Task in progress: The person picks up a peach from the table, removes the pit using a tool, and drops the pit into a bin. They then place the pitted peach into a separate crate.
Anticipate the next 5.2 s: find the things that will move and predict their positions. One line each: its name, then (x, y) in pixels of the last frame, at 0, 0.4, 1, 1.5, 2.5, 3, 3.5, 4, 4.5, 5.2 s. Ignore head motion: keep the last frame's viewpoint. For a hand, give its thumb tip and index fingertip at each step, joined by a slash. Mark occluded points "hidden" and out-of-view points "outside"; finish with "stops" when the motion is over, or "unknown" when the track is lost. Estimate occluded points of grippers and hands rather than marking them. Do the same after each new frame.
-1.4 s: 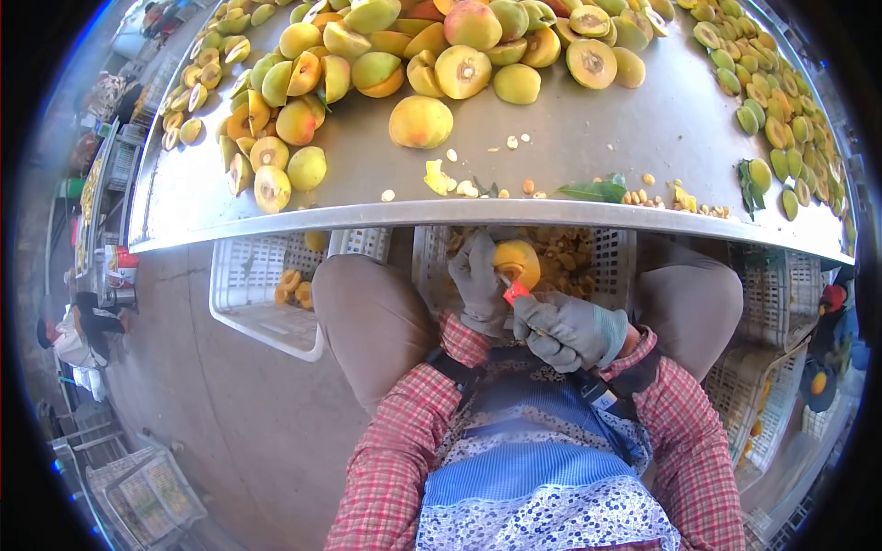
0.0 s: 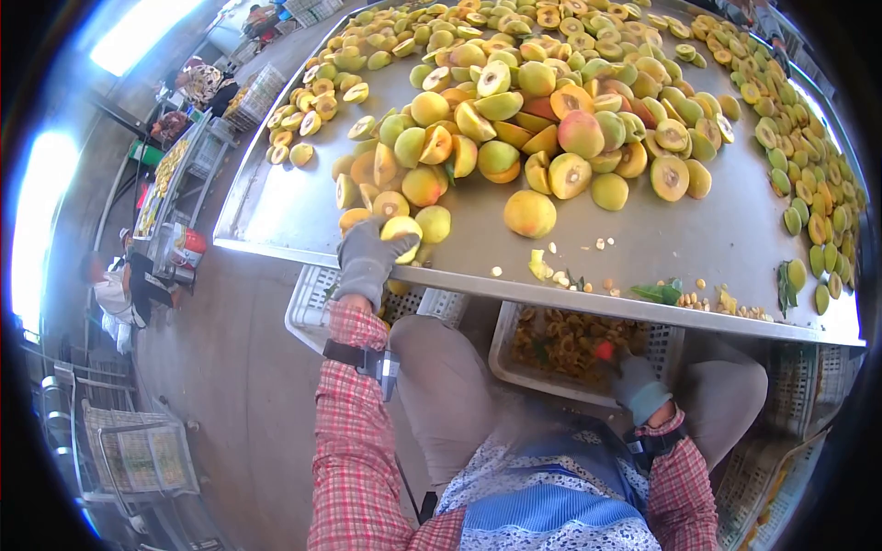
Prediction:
red-handled pitting tool: (605, 351) (605, 363) (610, 372) (588, 357) (578, 361) (576, 364) (610, 347) (604, 358) (589, 358) (582, 382)
yellow peach half: (401, 237) (518, 311) (594, 356) (578, 338) (579, 339) (575, 343) (575, 333) hidden hidden hidden
red-blushed peach half: (354, 219) (354, 219) (354, 219) (354, 219) (354, 219) (354, 219) (354, 219) (354, 219) (390, 234) (552, 349)
left hand: (409, 240)/(382, 215) (519, 296)/(510, 266) (576, 340)/(596, 328) (563, 321)/(580, 320) (572, 315)/(583, 311) (567, 321)/(578, 317) (570, 308)/(568, 299) (320, 251)/(297, 238) (384, 242)/(388, 224) (533, 334)/(557, 324)
right hand: (606, 369)/(618, 357) (601, 378)/(605, 380) (604, 388)/(609, 391) (581, 373)/(580, 371) (573, 372)/(578, 385) (574, 379)/(572, 395) (619, 364)/(614, 375) (604, 370)/(616, 364) (589, 383)/(596, 369) (571, 401)/(578, 401)

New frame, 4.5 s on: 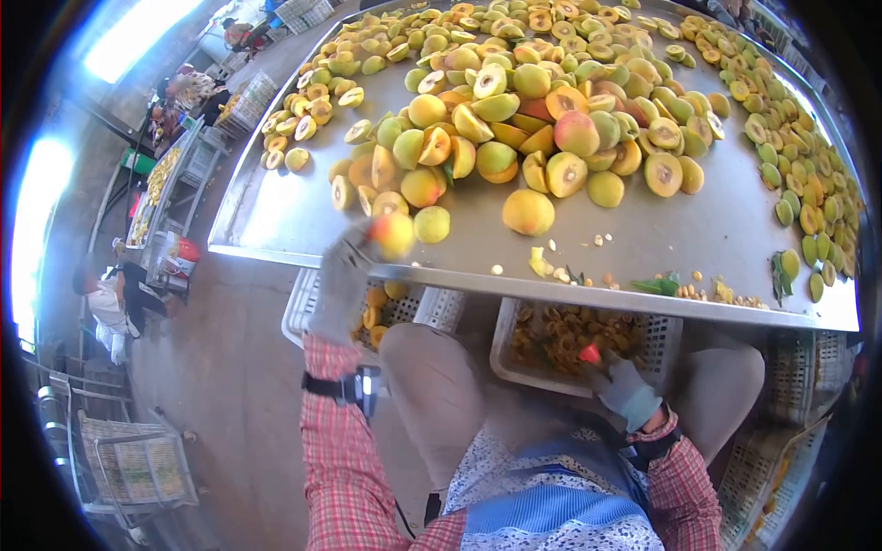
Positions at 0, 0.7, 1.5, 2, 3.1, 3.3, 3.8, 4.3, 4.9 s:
red-handled pitting tool: (590, 354) (586, 376) (569, 366) (578, 362) (625, 357) (603, 361) (602, 352) (593, 370) (586, 372)
red-blushed peach half: (391, 234) (555, 345) (561, 341) (571, 345) (474, 351) hidden hidden hidden hidden
yellow-green peach half: (431, 225) (431, 225) (431, 225) (431, 225) (431, 225) (431, 225) (465, 224) (576, 348) (575, 354)
left hand: (386, 242)/(389, 224) (535, 330)/(559, 320) (541, 329)/(562, 323) (546, 309)/(577, 319) (456, 327)/(472, 324) (374, 260)/(350, 244) (453, 214)/(464, 198) (559, 330)/(586, 319) (557, 311)/(586, 324)
right hand: (592, 378)/(597, 364) (576, 395)/(583, 395) (565, 381)/(565, 381) (576, 380)/(575, 381) (624, 371)/(635, 370) (604, 380)/(618, 360) (601, 371)/(608, 366) (587, 394)/(595, 391) (582, 391)/(588, 386)

